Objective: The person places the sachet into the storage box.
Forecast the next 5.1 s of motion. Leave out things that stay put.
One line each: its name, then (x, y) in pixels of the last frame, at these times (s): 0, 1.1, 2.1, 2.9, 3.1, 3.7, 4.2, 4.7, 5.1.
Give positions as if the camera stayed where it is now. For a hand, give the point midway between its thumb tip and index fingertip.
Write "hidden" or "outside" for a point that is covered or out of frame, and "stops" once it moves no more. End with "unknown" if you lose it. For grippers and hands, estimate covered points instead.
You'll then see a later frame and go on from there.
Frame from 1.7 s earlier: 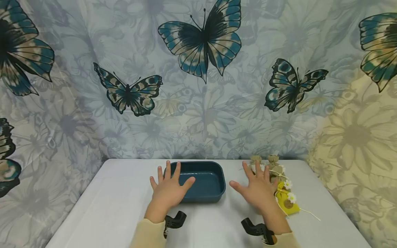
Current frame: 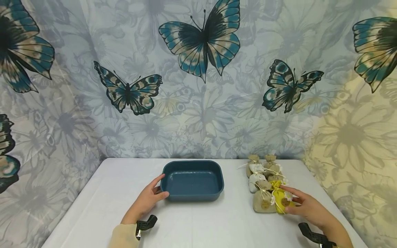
yellow sachet: (280, 199) (286, 196) (290, 175) (244, 149) (231, 146) (196, 155) (180, 164) (176, 171) (173, 173)
right hand: (288, 197) (293, 197) (297, 176) (250, 147) (236, 145) (200, 155) (184, 162) (181, 171) (178, 175)

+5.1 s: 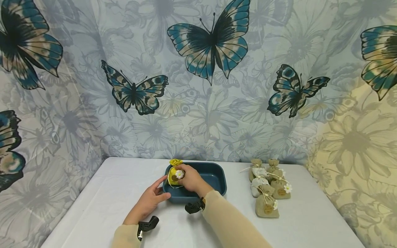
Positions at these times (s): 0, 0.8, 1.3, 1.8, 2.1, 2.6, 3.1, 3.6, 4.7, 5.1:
right hand: (181, 176) (187, 172) (201, 166) (231, 165) (249, 168) (279, 180) (285, 196) (281, 201) (271, 209) (272, 206)

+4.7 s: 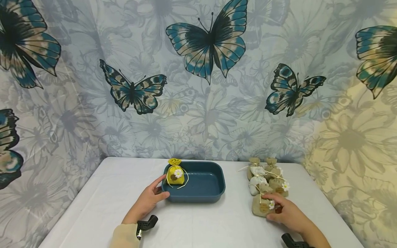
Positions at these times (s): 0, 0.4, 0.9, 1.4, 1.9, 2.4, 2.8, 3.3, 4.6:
beige burlap sachet: (263, 203) (264, 202) (268, 199) (269, 198) (269, 198) (271, 191) (263, 179) (249, 167) (211, 160)
right hand: (270, 207) (270, 204) (275, 202) (277, 201) (277, 201) (278, 192) (270, 180) (256, 169) (218, 161)

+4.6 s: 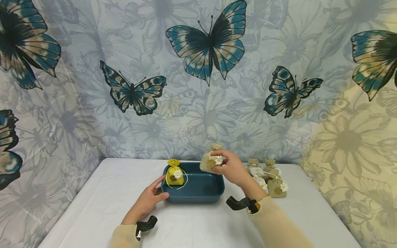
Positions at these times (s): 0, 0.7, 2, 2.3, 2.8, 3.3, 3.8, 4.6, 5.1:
beige burlap sachet: (210, 161) (191, 174) stops
right hand: (217, 162) (196, 176) (197, 178) (199, 178) (199, 175) (201, 173) (214, 165) (256, 166) (284, 176)

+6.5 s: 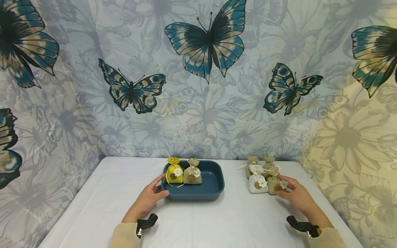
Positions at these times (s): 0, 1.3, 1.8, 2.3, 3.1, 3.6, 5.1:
beige burlap sachet: (277, 184) (276, 187) (277, 187) (283, 186) (280, 188) (280, 188) (249, 157)
right hand: (283, 185) (284, 190) (286, 192) (291, 188) (289, 189) (290, 189) (259, 157)

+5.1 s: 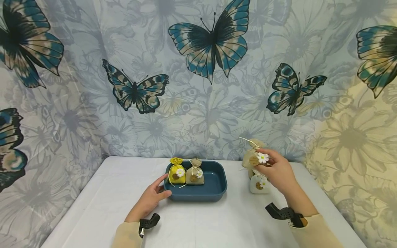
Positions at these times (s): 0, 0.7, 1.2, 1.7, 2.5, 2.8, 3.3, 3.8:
beige burlap sachet: (252, 158) (224, 157) (214, 163) (211, 169) (212, 174) stops
right hand: (262, 158) (232, 158) (222, 164) (217, 170) (220, 171) (226, 168) (249, 163) (274, 171)

